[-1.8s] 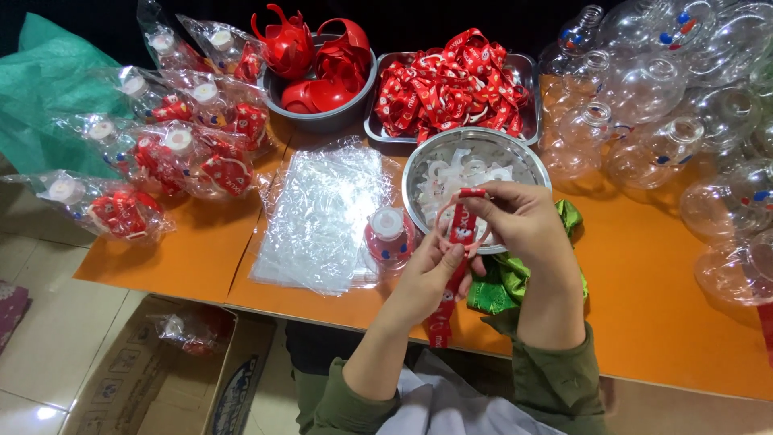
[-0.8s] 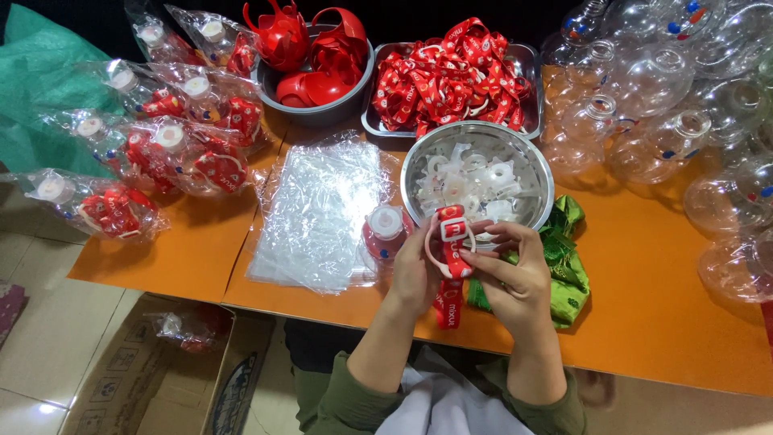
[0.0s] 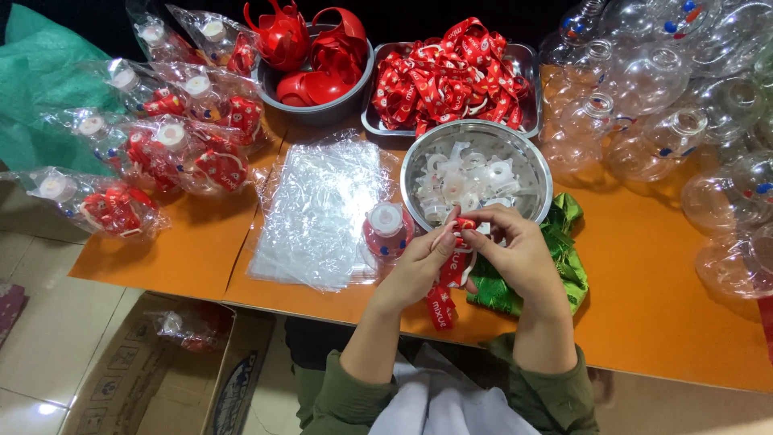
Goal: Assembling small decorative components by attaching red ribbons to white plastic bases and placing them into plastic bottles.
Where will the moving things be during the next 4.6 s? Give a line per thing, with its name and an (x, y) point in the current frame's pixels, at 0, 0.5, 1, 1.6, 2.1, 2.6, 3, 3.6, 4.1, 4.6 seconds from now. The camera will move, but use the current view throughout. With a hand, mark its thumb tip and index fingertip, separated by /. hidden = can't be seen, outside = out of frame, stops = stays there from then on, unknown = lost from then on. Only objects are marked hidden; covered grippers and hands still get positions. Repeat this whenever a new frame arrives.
red printed ribbon lanyard with white ring: (457, 251) (465, 223) (454, 250) (459, 257) (469, 225) (462, 203) (465, 240) (464, 237) (480, 253) (452, 274)
left hand: (450, 232)/(471, 219) (463, 240)/(479, 242) (439, 222)/(460, 221) (461, 244)/(458, 196) (470, 247)/(480, 231) (451, 227)/(474, 242) (455, 226)/(471, 234) (457, 226)/(472, 221) (481, 264)/(488, 250) (455, 299)/(433, 275)
right hand: (460, 233)/(462, 214) (469, 179)/(479, 167) (458, 257)/(465, 249) (489, 252)/(505, 212) (468, 194)/(477, 183) (460, 177)/(468, 167) (467, 229)/(476, 215) (497, 246)/(487, 230) (483, 261)/(494, 235) (455, 274)/(465, 271)

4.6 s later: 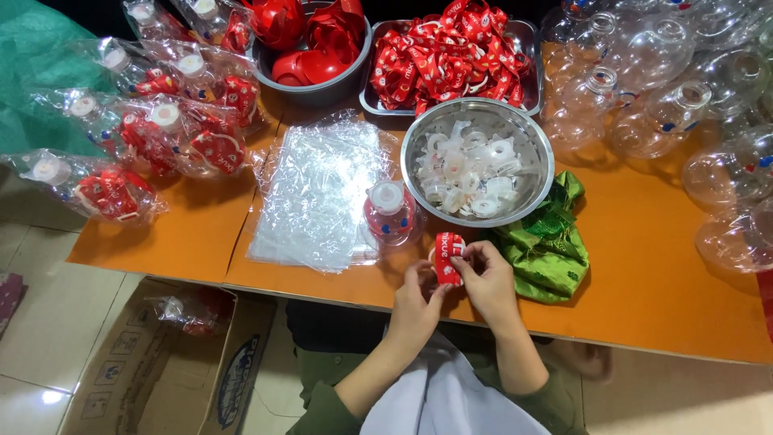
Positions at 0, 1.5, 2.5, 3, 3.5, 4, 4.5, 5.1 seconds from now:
clear plastic bag: (322, 193) (322, 193) (313, 185) (325, 203) (400, 243) (426, 282) (433, 263) (434, 254)
left hand: (452, 283)/(430, 260) (310, 242)/(296, 229) (312, 239)/(255, 234) (292, 236)/(263, 219) (333, 243)/(322, 229) (363, 235)/(367, 223) (397, 239)/(426, 212) (411, 232)/(415, 210)
right hand: (452, 259)/(462, 256) (310, 240)/(305, 216) (313, 239)/(302, 232) (408, 194)/(403, 180) (512, 211)/(511, 201) (516, 221)/(520, 208) (487, 217)/(491, 204) (473, 219)/(475, 215)

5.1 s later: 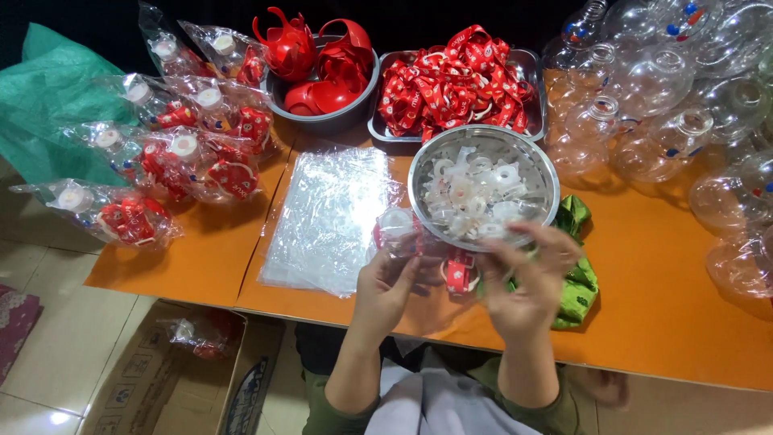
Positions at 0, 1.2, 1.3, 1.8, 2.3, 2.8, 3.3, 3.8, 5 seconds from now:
clear plastic bag: (444, 284) (442, 285) (442, 286) (441, 288) (446, 295) (441, 306) (440, 304) stops
left hand: (421, 261)/(425, 239) (433, 275)/(443, 265) (440, 286)/(438, 266) (408, 265)/(410, 269) (415, 270)/(412, 277) (418, 271)/(417, 276) (414, 267)/(413, 270) (409, 267)/(408, 269) (358, 251)/(385, 259)
right hand: (482, 249)/(484, 245) (463, 248)/(466, 247) (462, 246)/(464, 245) (454, 257)/(468, 229) (475, 236)/(476, 236) (468, 246)/(471, 242) (461, 241)/(462, 240) (475, 245)/(478, 231) (522, 240)/(507, 199)

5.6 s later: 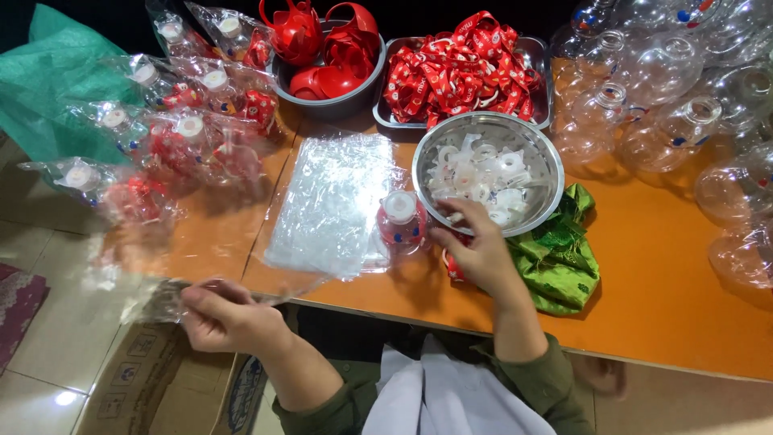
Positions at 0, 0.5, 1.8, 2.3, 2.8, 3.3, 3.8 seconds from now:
clear plastic bag: (187, 236) (137, 209) (353, 197) (361, 203) (359, 210) (356, 211) (346, 207)
left hand: (181, 292)/(225, 282) (182, 286)/(175, 271) (338, 224)/(335, 218) (347, 232)/(348, 229) (367, 250)/(368, 255) (366, 245)/(344, 223) (317, 217)/(324, 201)
right hand: (428, 235)/(435, 203) (398, 247)/(411, 197) (387, 261)/(432, 192) (397, 236)/(403, 211) (383, 244)/(366, 228) (369, 241)/(371, 248) (388, 244)/(381, 225)

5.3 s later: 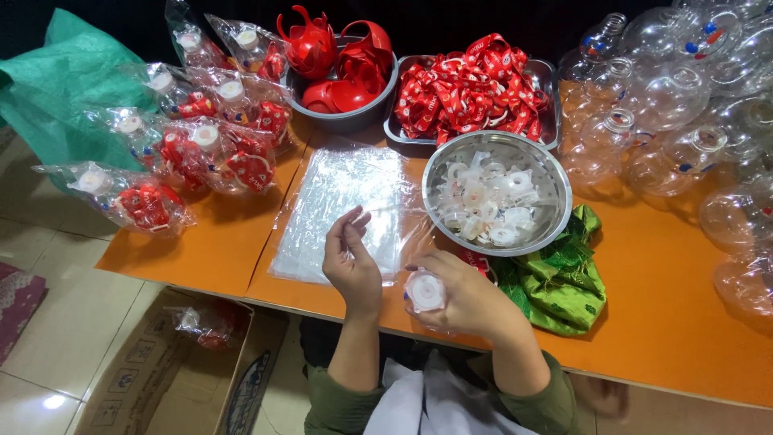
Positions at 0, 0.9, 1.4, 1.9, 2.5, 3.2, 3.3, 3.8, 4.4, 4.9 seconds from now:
clear plastic bag: (384, 227) (410, 228) (413, 219) (413, 220) (398, 215) (411, 233) (411, 233) (417, 231) (415, 235) (419, 246)
clear snowman bottle with red cape and white cap: (431, 294) (473, 257) (477, 238) (471, 244) (494, 250) (490, 249) (486, 249) (470, 250) stops
left hand: (349, 228)/(356, 214) (400, 240)/(396, 245) (409, 243)/(405, 253) (402, 236)/(400, 245) (381, 226)/(399, 227) (391, 261)/(407, 233) (395, 261)/(407, 226) (418, 257)/(412, 215) (391, 254)/(403, 227) (408, 276)/(416, 217)
right hand: (409, 319)/(402, 264) (541, 249)/(515, 218) (552, 248)/(520, 222) (537, 265)/(532, 242) (563, 272)/(560, 248) (570, 257)/(545, 236) (568, 260)/(543, 238) (544, 264)/(528, 242) (539, 273)/(534, 251) (547, 268)/(537, 243)

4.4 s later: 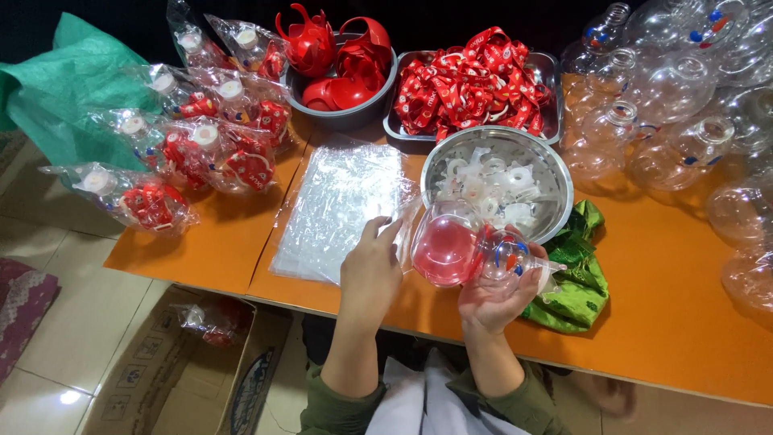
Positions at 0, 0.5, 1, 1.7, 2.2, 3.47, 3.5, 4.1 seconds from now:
clear snowman bottle with red cape and white cap: (472, 251) (474, 247) (456, 255) (452, 263) (450, 268) (434, 288) (434, 288) (473, 276)
left hand: (390, 251)/(401, 224) (406, 273)/(413, 214) (407, 272)/(402, 212) (385, 264)/(391, 213) (381, 258)/(410, 216) (372, 241)/(412, 202) (371, 240)/(411, 201) (388, 247)/(393, 205)
right hand: (538, 269)/(534, 247) (546, 264)/(536, 239) (523, 262)/(513, 239) (499, 278)/(505, 250) (473, 304)/(493, 265) (425, 337)/(451, 307) (424, 338)/(449, 308) (549, 279)/(531, 248)

